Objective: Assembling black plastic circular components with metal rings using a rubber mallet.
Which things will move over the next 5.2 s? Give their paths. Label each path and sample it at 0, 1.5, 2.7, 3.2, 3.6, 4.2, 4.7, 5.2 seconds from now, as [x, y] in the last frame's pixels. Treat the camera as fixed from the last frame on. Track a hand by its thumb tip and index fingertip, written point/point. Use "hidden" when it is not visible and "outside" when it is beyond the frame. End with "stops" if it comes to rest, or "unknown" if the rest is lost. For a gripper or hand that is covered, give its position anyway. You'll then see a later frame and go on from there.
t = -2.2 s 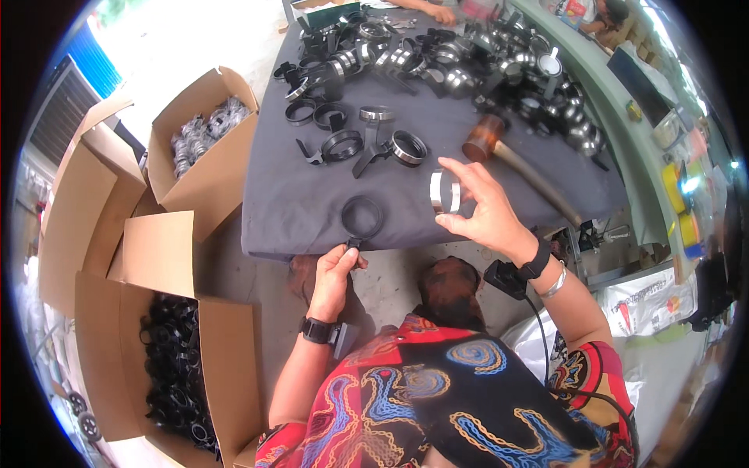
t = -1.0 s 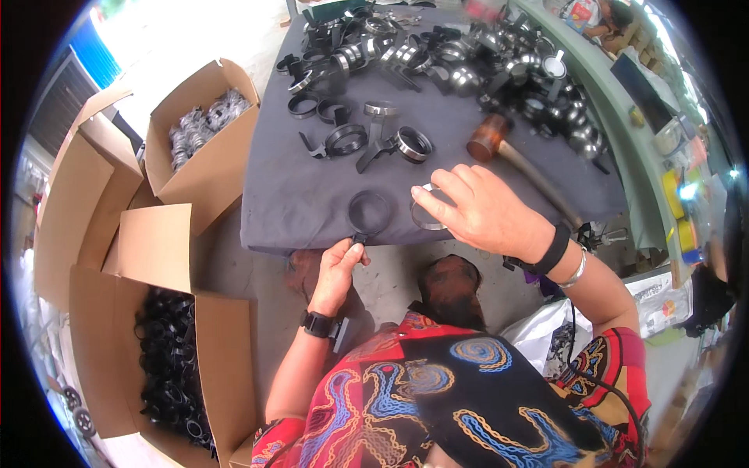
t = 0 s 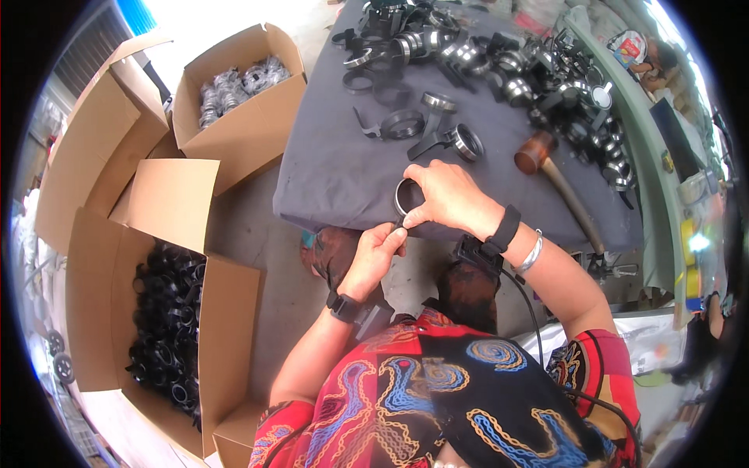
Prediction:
black plastic ring with handle: [408, 199] [426, 180] hidden [465, 100] stops
shiny metal ring: [411, 197] [435, 177] hidden [466, 96] stops
left hand: [402, 231]/[405, 244] [389, 186]/[387, 179] [350, 112]/[346, 105] [362, 128]/[362, 102] [444, 11]/outside [350, 166]/[339, 131] [303, 154]/[299, 147] [301, 150]/[285, 160]
right hand: [412, 224]/[412, 178] [436, 199]/[427, 163] [550, 356]/[549, 359] [528, 374]/[530, 374] [534, 365]/[536, 363] [529, 368]/[533, 367] [524, 360]/[527, 356] [513, 361]/[513, 364]

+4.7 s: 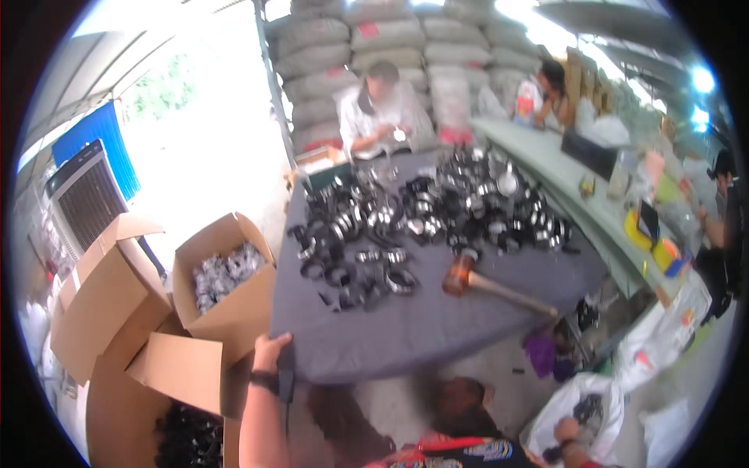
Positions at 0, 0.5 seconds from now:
right hand: [557, 428]/[559, 423] [544, 435]/[545, 437]

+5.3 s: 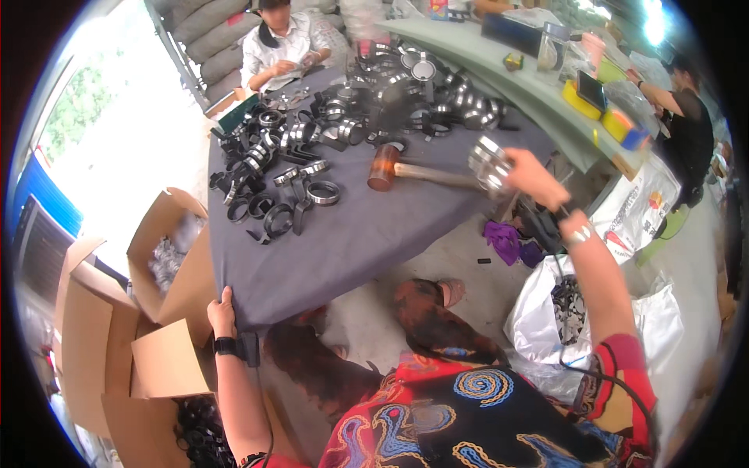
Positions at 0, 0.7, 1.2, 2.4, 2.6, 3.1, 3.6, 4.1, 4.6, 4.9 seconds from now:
black plastic ring with handle: [279, 219] [279, 219] [281, 217] [281, 229] [298, 257] [317, 274] [316, 277] [317, 271] stops
shiny metal ring: hidden hidden hidden [393, 190] [376, 200] [372, 225] [342, 237] [341, 230] [371, 230] [372, 234]
bunch of metal rings: [490, 165] [455, 152] [446, 151] [454, 152] stops
left hand: [226, 287]/[229, 304] [251, 257]/[243, 246] [319, 210]/[308, 207] [272, 251]/[267, 257] [289, 282]/[298, 293] [318, 303]/[326, 308] [321, 304]/[328, 311] [322, 300]/[328, 308] [325, 299]/[330, 310] [323, 296]/[330, 303]
right hand: [497, 181]/[493, 169] [457, 150]/[454, 137] [451, 136]/[450, 134] [403, 175]/[403, 180] [389, 204]/[388, 199] [388, 237]/[370, 209] [363, 235]/[329, 223] [364, 253]/[329, 190] [374, 247]/[377, 214] [391, 233]/[354, 231]

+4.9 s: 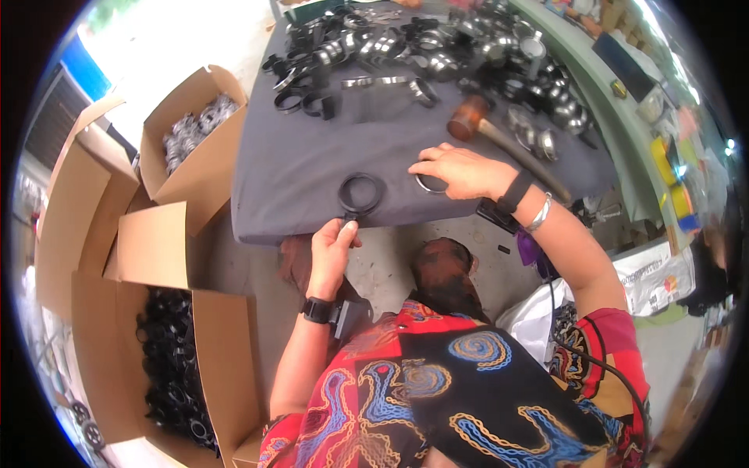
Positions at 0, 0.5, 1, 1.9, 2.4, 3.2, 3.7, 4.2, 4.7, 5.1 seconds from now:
black plastic ring with handle: [362, 193] [362, 197] hidden hidden [424, 86] stops
shiny metal ring: [433, 179] [358, 194] hidden hidden [426, 84] stops
black plastic ring with handle: [318, 104] [318, 104] [318, 104] [287, 123] [269, 136] [330, 158] [382, 146] [384, 144] [370, 148] [374, 135]
shiny metal ring: hidden hidden hidden hidden hidden [528, 122] [421, 169] [408, 180] [400, 178] [411, 151]
left hand: [354, 223]/[358, 234] [360, 227]/[363, 235] [360, 232]/[364, 239] [337, 115]/[337, 100] [269, 162]/[272, 157] [335, 193]/[334, 203] [394, 173]/[389, 173] [396, 180]/[383, 176] [396, 176]/[387, 177] [387, 142]/[392, 153]
right hand: [450, 186]/[413, 168] [379, 208]/[342, 186] [330, 207]/[326, 180] [394, 128]/[390, 106] [529, 123]/[534, 123] [526, 124]/[525, 133] [446, 161]/[436, 170] [429, 157]/[414, 173] [418, 162]/[412, 153] [424, 145]/[417, 131]

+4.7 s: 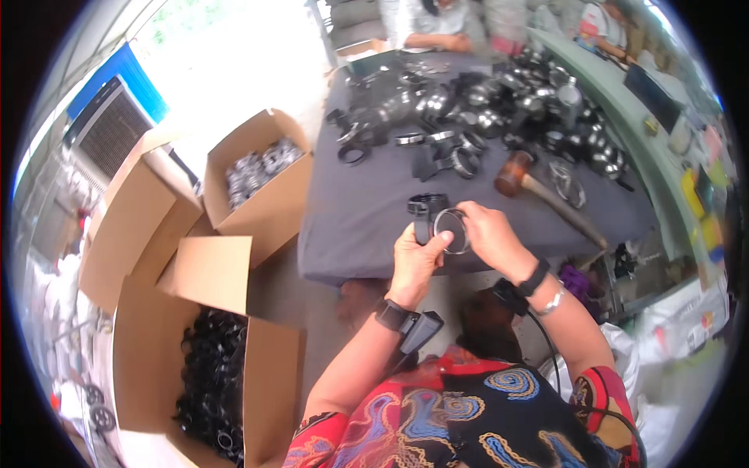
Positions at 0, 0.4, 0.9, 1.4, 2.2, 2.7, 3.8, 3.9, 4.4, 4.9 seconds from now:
black plastic ring with handle: [427, 205] [431, 192] [415, 188] [378, 220] [378, 258] [379, 253] [374, 203] [377, 195] [399, 172] [399, 172]
shiny metal ring: [452, 232] [462, 207] [473, 214] [493, 218] [379, 253] [375, 250] [381, 197] [386, 190] [401, 170] [401, 170]
shiny metal ring: hidden hidden [448, 215] [431, 210] stops
shiny metal ring: hidden hidden [451, 219] [433, 218] stops
left hand: [449, 230]/[441, 229] [442, 198]/[446, 208] [434, 205]/[431, 208] [378, 229]/[378, 263] [364, 276]/[371, 287] [368, 273]/[374, 287] [341, 208]/[347, 208] [338, 193]/[341, 191] [337, 145]/[314, 118] [401, 223]/[401, 213]
right hand: [468, 217]/[463, 209] [474, 200]/[468, 188] [478, 202]/[476, 192] [492, 221]/[507, 206] [402, 256]/[363, 245] [393, 255]/[360, 249] [382, 222]/[370, 199] [385, 209]/[373, 185] [441, 139]/[446, 106] [450, 235]/[454, 199]

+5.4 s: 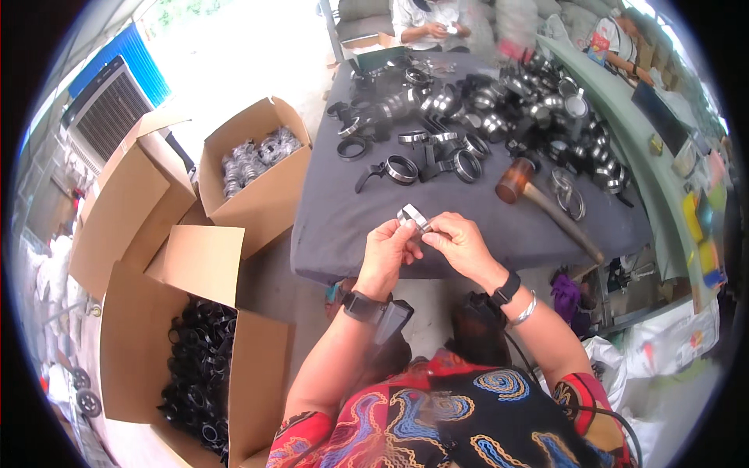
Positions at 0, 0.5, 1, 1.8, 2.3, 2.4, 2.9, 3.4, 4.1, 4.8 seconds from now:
shiny metal ring: [412, 219] [404, 230] hidden hidden [421, 207] [412, 214] [426, 215] [426, 217] [406, 236] [431, 219]
shiny metal ring: [418, 221] [475, 202] [428, 212] [459, 223] [482, 204] stops
black plastic ring with handle: hidden hidden hidden hidden [200, 278] [220, 278] [393, 271] [386, 255] [385, 250] [388, 248]
left hand: [410, 221]/[416, 228] [387, 234]/[395, 238] [332, 261]/[341, 258] [259, 356]/[258, 348] [210, 285]/[203, 267] [270, 279]/[276, 257] [364, 286]/[362, 271] [378, 275]/[377, 282] [378, 280]/[382, 288] [379, 278]/[382, 289]
right hand: [424, 234]/[428, 234] [464, 215]/[470, 196] [432, 226]/[430, 212] [461, 242]/[450, 200] [414, 218]/[418, 186] [388, 220]/[399, 204] [394, 254]/[383, 247] [431, 235]/[425, 195] [418, 267]/[412, 191] [425, 241]/[436, 204]

